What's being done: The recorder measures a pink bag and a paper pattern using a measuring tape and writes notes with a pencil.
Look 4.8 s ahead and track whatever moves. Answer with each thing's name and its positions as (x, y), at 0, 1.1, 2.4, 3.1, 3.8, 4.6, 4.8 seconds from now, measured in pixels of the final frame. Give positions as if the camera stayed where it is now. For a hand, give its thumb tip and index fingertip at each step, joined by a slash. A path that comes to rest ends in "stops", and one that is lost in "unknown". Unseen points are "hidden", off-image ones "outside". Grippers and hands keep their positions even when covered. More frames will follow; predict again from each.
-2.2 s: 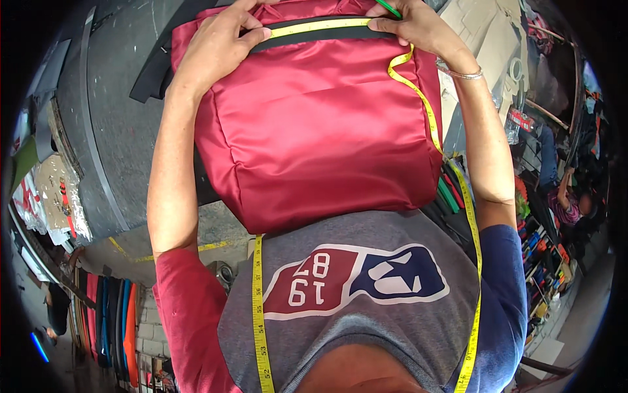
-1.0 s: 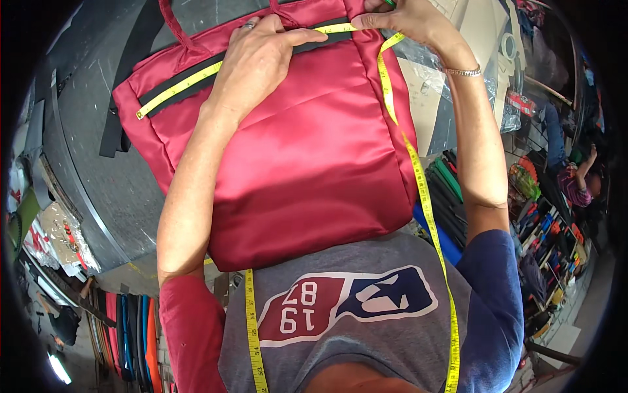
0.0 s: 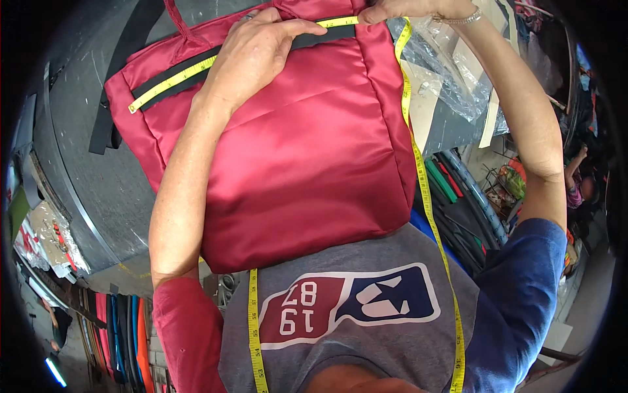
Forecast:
pink satin tote bag: (285, 138) (287, 137) (120, 65) (150, 107) stops
yellow measuring tape: (404, 34) (393, 42) (461, 211) (422, 159) (396, 120) stops
green pencil: hidden hidden (496, 193) (450, 149) (442, 112) (435, 113) (435, 118)
right hand: (370, 29)/(358, 15) (368, 23)/(358, 14) (485, 198)/(486, 191) (437, 160)/(436, 154) (431, 122)/(431, 125) stops

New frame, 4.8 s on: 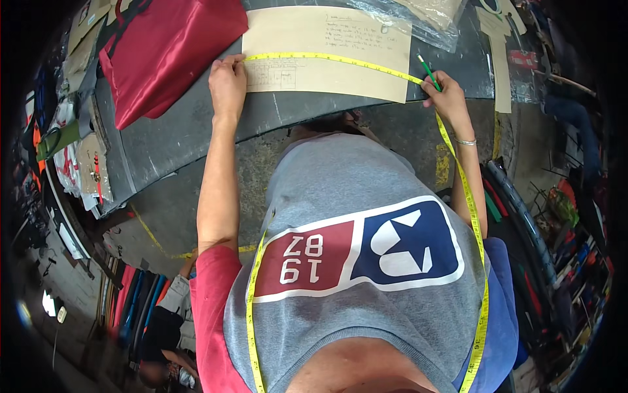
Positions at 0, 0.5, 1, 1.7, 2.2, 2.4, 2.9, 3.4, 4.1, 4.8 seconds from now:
yellow measuring tape: (383, 70) (377, 67) (381, 65) (389, 60) (375, 56) (376, 56) (382, 55) (386, 58) (374, 56) (376, 55)
green pencil: (430, 75) (434, 71) (434, 66) (428, 58) (429, 57) (430, 57) (427, 54) (430, 54) (433, 57) (435, 60)
left hand: (241, 63)/(242, 55) (247, 58)/(240, 47) (279, 68)/(262, 50) (287, 65)/(262, 49) (292, 66)/(266, 51) (292, 66)/(266, 51) (290, 64)/(264, 49) (290, 66)/(265, 49) (306, 68)/(267, 52) (307, 68)/(268, 51)
right hand: (426, 83)/(429, 85) (426, 80)/(431, 82) (427, 75)/(433, 76) (424, 66)/(430, 69) (426, 65)/(433, 68) (426, 65)/(434, 68) (424, 62)/(432, 65) (425, 67)/(429, 65) (428, 68)/(432, 67) (430, 64)/(431, 66)

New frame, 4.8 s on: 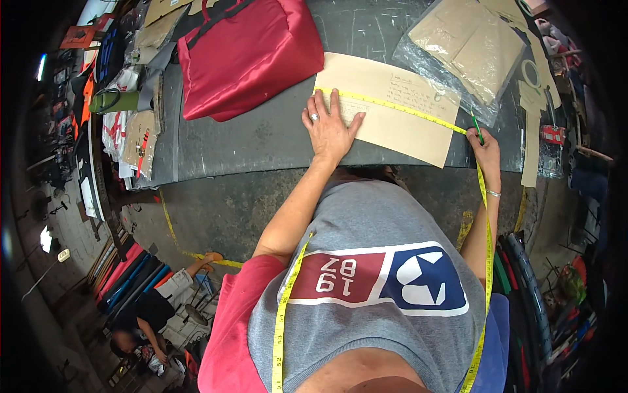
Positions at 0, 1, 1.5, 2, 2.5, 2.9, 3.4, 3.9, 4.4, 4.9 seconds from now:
yellow measuring tape: (427, 116) (437, 120) (432, 121) (418, 117) (418, 118) (397, 109) (409, 118) (441, 121) (427, 118) (431, 119)
green pencil: (477, 128) (471, 130) outside (505, 200) (435, 118) (418, 128) (432, 122) (472, 123) (469, 129) (478, 131)
right hand: (472, 132)/(473, 134) (471, 133)/(476, 130) (454, 383)/(426, 388) (520, 188)/(505, 168) (440, 131)/(446, 116) (432, 133)/(437, 121) (438, 132)/(449, 134) (463, 133)/(468, 128) (465, 134)/(471, 139) (466, 133)/(471, 137)

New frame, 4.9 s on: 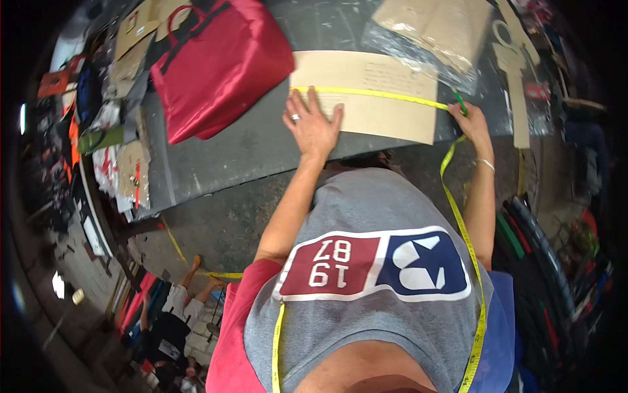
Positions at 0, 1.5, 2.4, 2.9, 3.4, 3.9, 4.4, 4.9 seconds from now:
pink satin tote bag: (222, 71) (222, 71) (222, 71) (222, 71) (222, 71) (222, 71) (209, 76) (219, 105)
yellow measuring tape: (412, 99) (407, 100) (395, 98) (357, 99) (364, 95) (391, 108) (336, 98) (327, 165)
green pencil: (460, 102) (443, 95) (430, 94) (358, 76) (361, 54) (366, 64) stops
left hand: (344, 108)/(311, 89) (329, 107)/(298, 90) (318, 106)/(288, 91) (311, 110)/(281, 96) (335, 111)/(309, 89) (270, 122)/(275, 97) (170, 77)/(164, 84) (183, 94)/(178, 98)
right hand: (450, 107)/(455, 109) (438, 104)/(445, 108) (429, 102)/(435, 103) (377, 85)/(369, 74) (376, 65)/(372, 51) (342, 102)/(336, 89) (285, 29)/(296, 38) (326, 92)/(335, 93)

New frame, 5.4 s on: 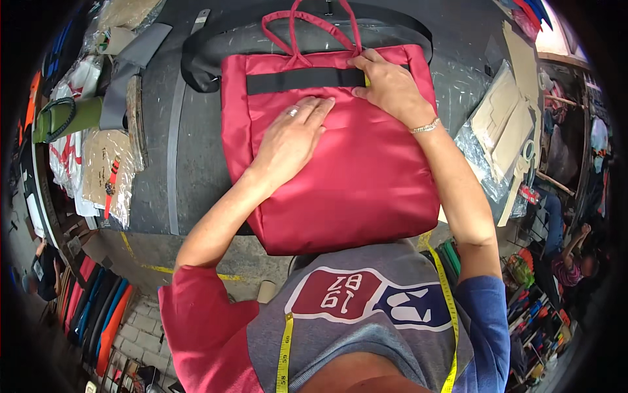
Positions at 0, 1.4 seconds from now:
yellow measuring tape: (435, 257) (430, 241)
left hand: (321, 125)/(327, 95) (263, 83)/(249, 81)
right hand: (364, 85)/(359, 61) (392, 71)/(396, 57)

